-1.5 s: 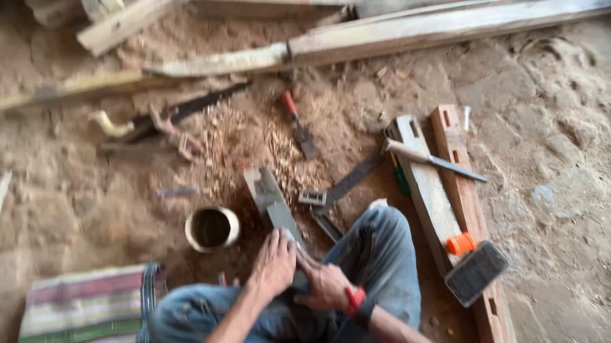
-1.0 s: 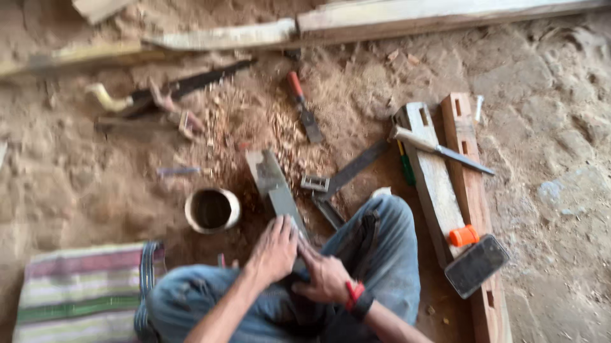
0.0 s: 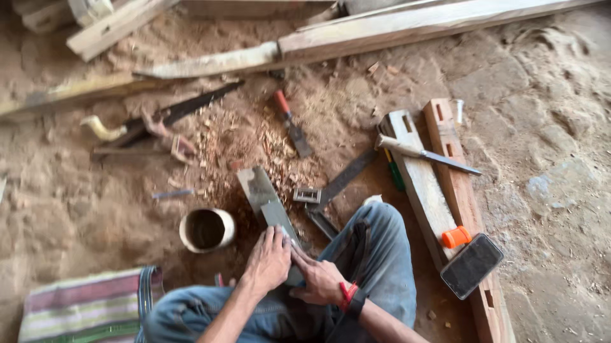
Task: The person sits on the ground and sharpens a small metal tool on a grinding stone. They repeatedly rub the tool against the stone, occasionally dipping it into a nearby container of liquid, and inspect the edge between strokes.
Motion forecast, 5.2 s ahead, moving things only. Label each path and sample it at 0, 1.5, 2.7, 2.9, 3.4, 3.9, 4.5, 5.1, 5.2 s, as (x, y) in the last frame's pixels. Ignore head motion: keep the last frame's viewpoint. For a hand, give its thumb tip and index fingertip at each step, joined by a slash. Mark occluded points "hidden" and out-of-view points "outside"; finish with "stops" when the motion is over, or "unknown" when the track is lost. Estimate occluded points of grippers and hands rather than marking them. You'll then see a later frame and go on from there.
small metal blade in a sharpening holder: (286, 237) (286, 240) (273, 203) (280, 221) (279, 220) (278, 214) (287, 241) (287, 240) (275, 212)
left hand: (283, 250)/(281, 230) (285, 252)/(283, 233) (269, 220)/(269, 206) (278, 239)/(276, 221) (279, 240)/(276, 226) (278, 233)/(275, 216) (283, 253)/(281, 233) (281, 253)/(279, 232) (272, 227)/(270, 209)
right hand: (295, 289)/(290, 237) (296, 288)/(290, 238) (277, 253)/(278, 211) (287, 282)/(286, 231) (288, 278)/(285, 228) (287, 268)/(283, 220) (289, 293)/(289, 245) (287, 294)/(289, 247) (275, 266)/(277, 224)

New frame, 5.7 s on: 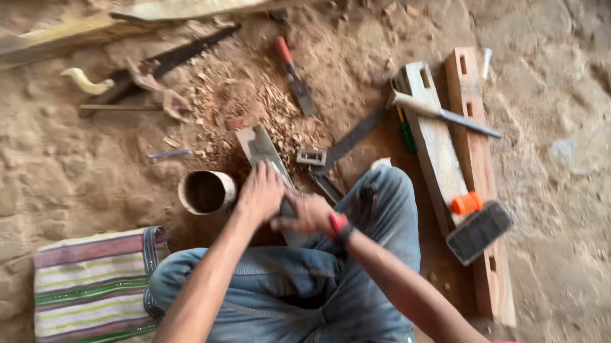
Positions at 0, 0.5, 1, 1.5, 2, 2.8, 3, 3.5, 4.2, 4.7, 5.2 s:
small metal blade in a sharpening holder: (278, 173) (275, 170) (275, 172) (277, 170) (273, 164) (293, 209) (274, 166) (276, 166) (283, 184) (282, 183) (287, 193)
left hand: (275, 190)/(273, 171) (272, 186)/(271, 169) (274, 188)/(272, 174) (274, 184)/(270, 168) (269, 176)/(266, 159) (287, 219)/(287, 198) (274, 184)/(269, 171) (275, 182)/(272, 167) (279, 200)/(276, 189) (280, 199)/(277, 186) (284, 208)/(282, 191)
right hand: (275, 227)/(279, 182) (272, 222)/(279, 180) (275, 225)/(278, 182) (276, 221)/(280, 177) (273, 211)/(277, 172) (285, 260)/(295, 206) (275, 222)/(282, 174) (278, 220)/(281, 172) (291, 240)/(287, 192) (286, 238)/(287, 189) (288, 245)/(288, 196)

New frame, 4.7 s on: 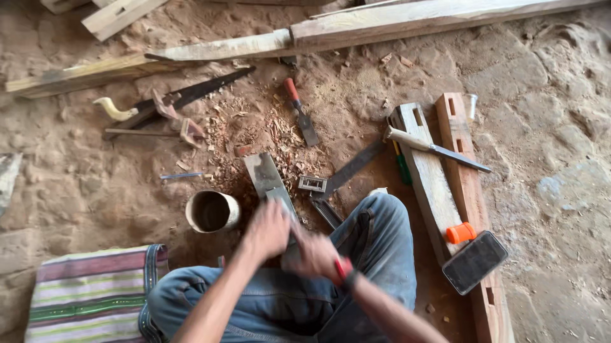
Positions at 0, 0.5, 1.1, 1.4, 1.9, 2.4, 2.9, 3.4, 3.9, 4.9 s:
small metal blade in a sharpening holder: (284, 210) (290, 220) (292, 228) (278, 192) (279, 195) (276, 191) (275, 196) (277, 195) (281, 195) (281, 199)
left hand: (282, 226)/(280, 214) (285, 235)/(284, 218) (285, 241)/(286, 221) (278, 211)/(275, 195) (279, 213)/(278, 196) (276, 212)/(275, 193) (273, 211)/(274, 197) (277, 214)/(275, 203) stops
right hand: (286, 265)/(289, 215) (287, 271)/(290, 222) (292, 283)/(293, 233) (282, 245)/(285, 199) (278, 247)/(283, 204) (287, 241)/(283, 201) (284, 239)/(279, 202) (284, 240)/(283, 208) (290, 250)/(288, 210) (296, 249)/(289, 207)

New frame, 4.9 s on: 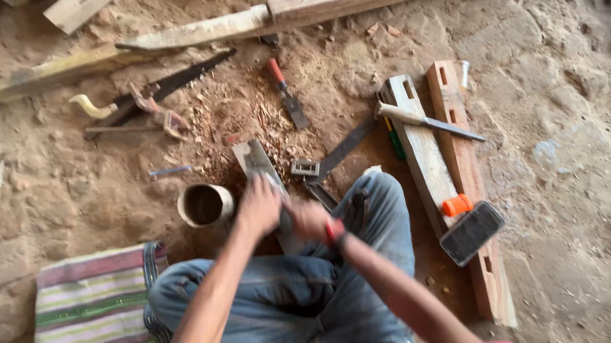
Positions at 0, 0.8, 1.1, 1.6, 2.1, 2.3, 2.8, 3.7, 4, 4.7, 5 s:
small metal blade in a sharpening holder: (274, 186) (274, 185) (283, 206) (286, 211) (285, 211) (269, 177) (269, 182) (279, 201) (282, 211) (272, 192) (283, 217)
left hand: (274, 202)/(270, 186) (274, 199)/(271, 185) (281, 218)/(277, 199) (281, 220)/(279, 202) (281, 223)/(280, 205) (269, 191)/(268, 178) (270, 197)/(268, 182) (274, 214)/(273, 196) (280, 225)/(278, 208) (269, 206)/(267, 193) (279, 229)/(278, 211)
right hand: (294, 234)/(282, 193) (296, 224)/(280, 189) (305, 243)/(286, 207) (303, 247)/(287, 208) (305, 252)/(291, 213) (288, 221)/(275, 182) (283, 233)/(276, 189) (290, 250)/(282, 206) (302, 257)/(289, 220) (289, 237)/(278, 201) (302, 261)/(288, 221)

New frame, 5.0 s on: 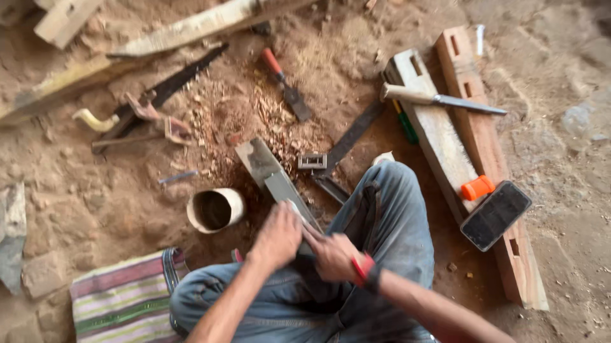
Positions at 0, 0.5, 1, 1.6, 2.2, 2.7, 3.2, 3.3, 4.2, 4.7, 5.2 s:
small metal blade in a sharpening holder: (294, 212) (300, 215) (294, 206) (297, 212) (239, 172) (227, 208) (206, 193) (214, 191) hidden hidden hidden
left hand: (292, 225)/(289, 206) (294, 226)/(292, 206) (290, 219)/(286, 203) (293, 227)/(287, 206) (220, 172)/(234, 161) (191, 217)/(213, 199) (208, 202)/(200, 192) (215, 203)/(210, 192) (231, 201)/(226, 191) stops
right hand: (318, 254)/(300, 215) (320, 262)/(301, 220) (314, 253)/(299, 212) (314, 260)/(299, 216) (335, 160)/(328, 131) (348, 152)/(336, 134) (339, 152)/(330, 135) (338, 152)/(329, 135) (336, 154)/(327, 139) stops

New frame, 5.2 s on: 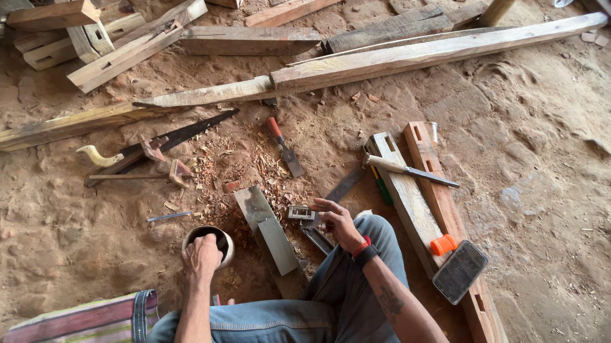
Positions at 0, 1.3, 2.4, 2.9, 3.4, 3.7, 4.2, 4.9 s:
left hand: (214, 246)/(212, 244) (217, 249)/(212, 242) (182, 246)/(180, 236) (184, 247)/(183, 237) stops

